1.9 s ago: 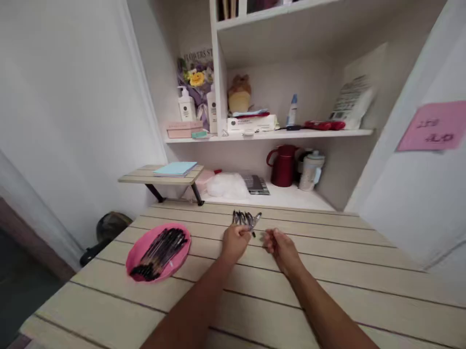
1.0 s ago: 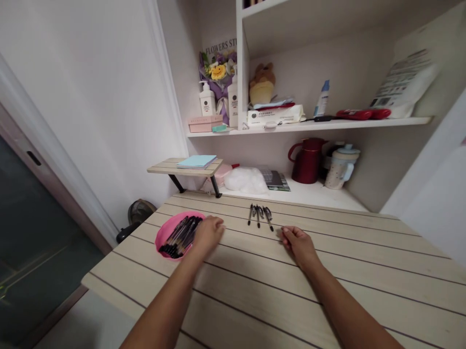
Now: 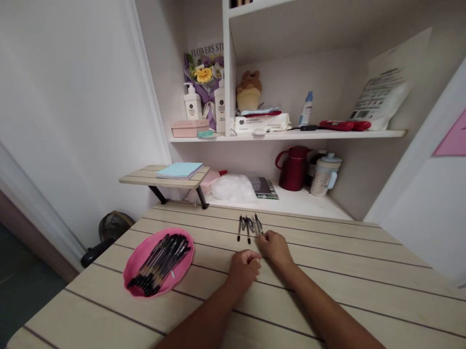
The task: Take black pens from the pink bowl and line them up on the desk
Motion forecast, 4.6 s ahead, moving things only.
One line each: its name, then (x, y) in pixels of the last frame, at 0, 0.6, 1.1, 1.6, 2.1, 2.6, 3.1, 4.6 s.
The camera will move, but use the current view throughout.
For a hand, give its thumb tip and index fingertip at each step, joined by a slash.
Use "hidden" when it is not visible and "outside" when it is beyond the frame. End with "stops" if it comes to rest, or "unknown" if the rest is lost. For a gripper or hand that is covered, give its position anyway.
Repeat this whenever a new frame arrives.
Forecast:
black gel pen: (257, 228) (242, 253) (247, 251) (262, 254) stops
left hand: (260, 261)/(262, 260) (245, 243)/(247, 244) (251, 246)/(253, 248) (263, 258)/(269, 258) (263, 259)/(268, 262) stops
right hand: (261, 237)/(262, 246) (261, 230)/(266, 235) (275, 242)/(273, 243) (280, 235)/(280, 232) (271, 241)/(271, 243) (270, 243)/(267, 240) (272, 243)/(273, 244) (276, 237)/(273, 241)

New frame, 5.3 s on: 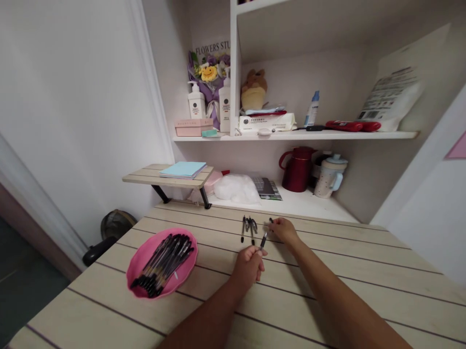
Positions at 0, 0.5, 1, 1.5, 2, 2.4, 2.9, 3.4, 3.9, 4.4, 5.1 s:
black gel pen: (261, 247) (266, 252) (264, 253) (264, 255) (256, 239) (164, 249) hidden hidden hidden hidden hidden
black gel pen: (252, 232) (252, 232) (252, 232) (252, 232) (252, 232) (252, 232) (252, 232) (252, 232) (251, 225) (236, 245) (250, 257)
pen cap with black clip: (271, 221) (289, 230) (273, 240) (272, 242) (266, 233) hidden hidden hidden hidden hidden hidden
left hand: (263, 252)/(267, 257) (266, 257)/(270, 260) (265, 257)/(268, 264) (266, 258)/(268, 265) (252, 246)/(255, 242) (162, 256)/(163, 257) (179, 270)/(169, 244) (233, 254)/(234, 242) (244, 245)/(243, 244) (236, 237)/(239, 239) (254, 250)/(258, 255)
right hand: (268, 224)/(272, 227) (285, 231)/(288, 231) (271, 242)/(269, 240) (268, 244)/(268, 246) (282, 243)/(279, 249) (279, 245)/(278, 250) (279, 246)/(277, 250) (257, 245)/(263, 251) (254, 238)/(254, 244) (259, 234)/(262, 238) (270, 250)/(270, 251)

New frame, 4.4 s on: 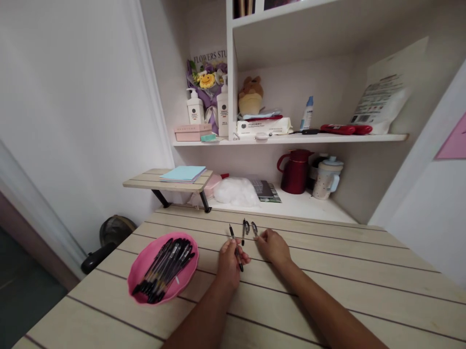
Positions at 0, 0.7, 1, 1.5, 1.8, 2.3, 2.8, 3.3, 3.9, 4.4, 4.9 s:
black gel pen: (237, 248) (251, 260) (266, 261) stops
left hand: (237, 240)/(239, 242) (254, 253)/(259, 258) (267, 267)/(271, 273) (268, 268)/(272, 272) (268, 268)/(273, 272) (266, 269)/(272, 274) (268, 270)/(271, 279) (266, 269)/(271, 274) (267, 269)/(270, 278) (270, 266)/(274, 274) (268, 264)/(273, 272)
right hand: (259, 237)/(262, 240) (271, 253)/(270, 253) (286, 244)/(285, 242) (277, 246)/(275, 244) (277, 247)/(275, 246) (275, 250)/(273, 252) (273, 250)/(273, 253) (274, 250)/(272, 251) (274, 251)/(270, 252) (276, 247)/(270, 247) (274, 245)/(270, 247)

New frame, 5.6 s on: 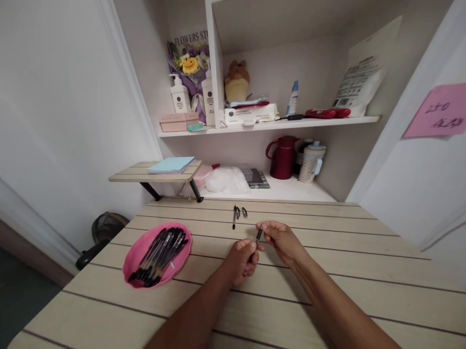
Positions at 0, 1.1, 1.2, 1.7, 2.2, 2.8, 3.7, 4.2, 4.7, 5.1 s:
black gel pen: (258, 240) (258, 242) (258, 242) (258, 242) (255, 241) (242, 239) (256, 238) (255, 240) (246, 226) (159, 235)
pen cap with black clip: (245, 212) (245, 212) (245, 212) (245, 212) (245, 212) (245, 210) (268, 219) (261, 226) (252, 217) (166, 224)
left hand: (256, 243)/(262, 251) (257, 244)/(263, 250) (257, 244)/(262, 250) (256, 244)/(262, 251) (254, 242)/(261, 249) (241, 232)/(249, 235) (256, 242)/(260, 244) (256, 242)/(258, 248) (245, 231)/(248, 233) (156, 236)/(158, 236)
right hand: (261, 225)/(258, 229) (261, 227)/(262, 232) (262, 224)/(261, 232) (261, 227)/(262, 232) (263, 223)/(259, 227) (246, 215)/(246, 213) (262, 221)/(262, 219) (253, 229)/(255, 231) (267, 225)/(269, 235) (266, 235)/(266, 237)

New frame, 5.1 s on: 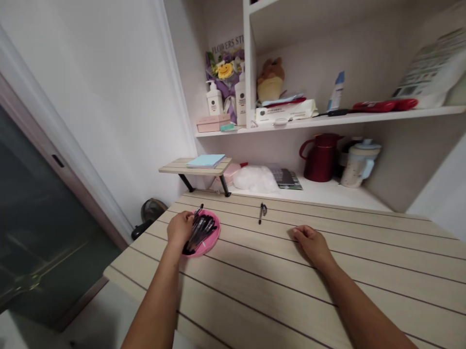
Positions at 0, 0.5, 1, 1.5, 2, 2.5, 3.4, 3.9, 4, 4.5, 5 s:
black gel pen: (194, 217) (205, 219) hidden hidden hidden hidden hidden hidden hidden hidden hidden
black gel pen: (261, 213) (261, 213) (261, 206) (254, 215) (249, 223) (251, 224) (275, 235) stops
left hand: (192, 217)/(193, 218) (207, 218)/(209, 218) (262, 214)/(259, 208) (258, 220)/(256, 217) (252, 224)/(251, 222) (254, 228)/(254, 224) (275, 241)/(278, 244) stops
right hand: (293, 232)/(293, 234) (292, 232)/(291, 235) (287, 233)/(287, 238) (284, 231)/(286, 237) (258, 211)/(267, 211) (264, 218)/(269, 222) (289, 216)/(288, 223) (285, 220)/(281, 221) (283, 221)/(284, 227) (283, 221)/(283, 224) (282, 222)/(281, 223)

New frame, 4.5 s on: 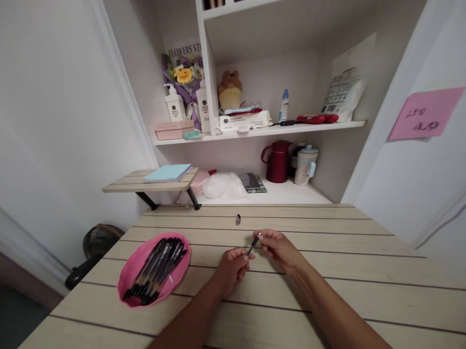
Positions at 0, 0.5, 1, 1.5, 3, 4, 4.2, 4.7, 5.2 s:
black gel pen: (251, 248) (251, 248) (251, 249) (250, 247) (244, 247) (242, 242) (218, 234) (159, 259) hidden
pen cap with black clip: (238, 219) (238, 219) (238, 219) (238, 219) (253, 226) (249, 232) (226, 225) hidden hidden
left hand: (251, 258)/(254, 258) (251, 258)/(253, 258) (250, 258)/(254, 257) (249, 257)/(253, 256) (242, 249)/(248, 256) (241, 251)/(243, 256) (214, 244)/(217, 245) (160, 272)/(159, 267) (170, 274)/(165, 269)
right hand: (257, 234)/(257, 237) (257, 236)/(255, 236) (257, 235)/(260, 240) (259, 236)/(262, 240) (251, 230)/(250, 223) (253, 254)/(256, 264) (257, 272)/(263, 282) (259, 282)/(261, 287) (258, 280)/(261, 288)

